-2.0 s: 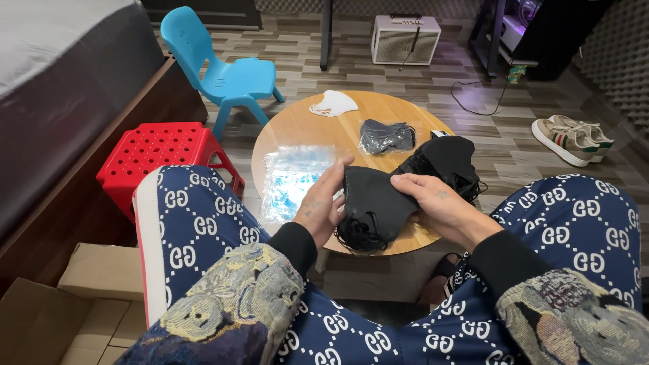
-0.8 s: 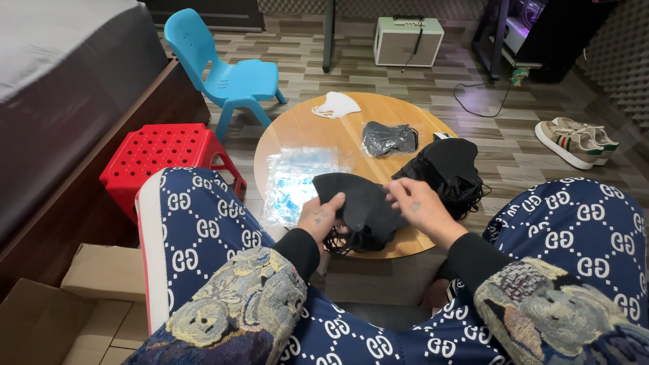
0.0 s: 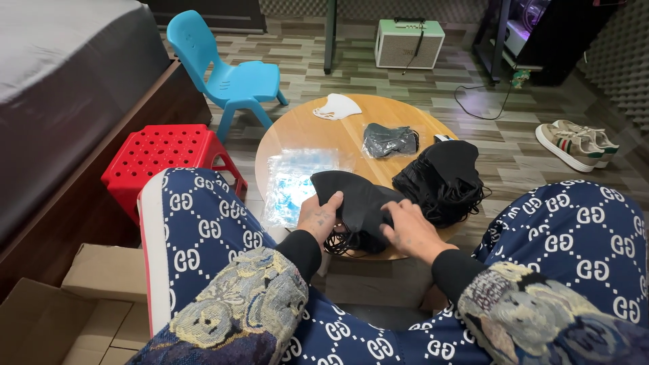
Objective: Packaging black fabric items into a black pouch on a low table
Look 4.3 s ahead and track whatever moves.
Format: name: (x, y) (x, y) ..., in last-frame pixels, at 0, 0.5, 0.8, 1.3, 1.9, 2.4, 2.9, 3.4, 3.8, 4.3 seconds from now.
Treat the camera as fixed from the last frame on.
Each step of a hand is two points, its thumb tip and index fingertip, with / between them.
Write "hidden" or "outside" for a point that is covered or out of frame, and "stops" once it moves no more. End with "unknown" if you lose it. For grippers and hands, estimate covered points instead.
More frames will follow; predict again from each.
stack of black fabric masks: (348, 203) (347, 203) (347, 203) (346, 201) (364, 207) (368, 208) (373, 208) (376, 209) (376, 209) (361, 209)
black fabric mask: (388, 211) (382, 214) (383, 216) (388, 217) (388, 214) (376, 202) hidden hidden hidden hidden
left hand: (342, 191)/(337, 197) (343, 190)/(338, 198) (343, 191)/(337, 198) (343, 191)/(338, 197) (359, 192)/(354, 202) (368, 189)/(366, 203) (370, 182)/(371, 195) (352, 170)/(360, 166) (350, 165)/(361, 165) (353, 195)/(347, 201)
right hand: (385, 229)/(385, 209) (382, 226)/(394, 198) (384, 224)/(394, 202) (403, 196)/(402, 192) (393, 187)/(388, 189) (381, 185)/(384, 181) (387, 176)/(388, 178) (394, 178)/(384, 191) stops

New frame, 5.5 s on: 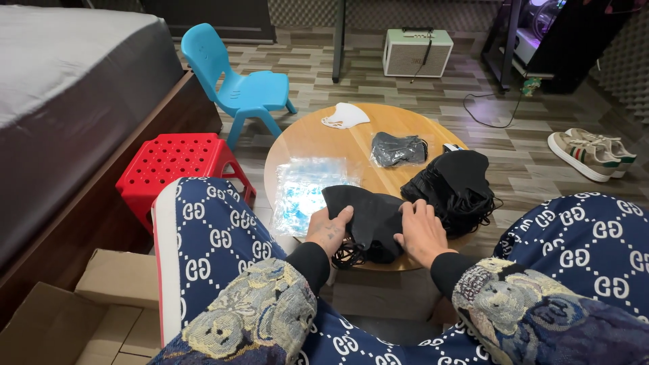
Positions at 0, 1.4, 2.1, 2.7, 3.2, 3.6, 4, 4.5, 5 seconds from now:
stack of black fabric masks: (356, 215) (376, 222) (384, 221) (387, 221) (386, 217) (358, 212) (346, 206) (346, 206) (354, 209)
left hand: (350, 204)/(343, 209) (376, 204)/(374, 216) (382, 199)/(380, 211) (363, 182)/(374, 178) (375, 190)/(375, 195) (348, 204)/(343, 209) (342, 199)/(340, 206) (343, 199)/(340, 205) (346, 202)/(341, 207)
right hand: (398, 237)/(406, 212) (402, 204)/(406, 198) (399, 197)/(404, 191) (404, 195)/(393, 209) (400, 185)/(394, 194) (398, 200)/(393, 206) (388, 243)/(386, 229) (390, 240)/(397, 211) (397, 245)/(406, 214)

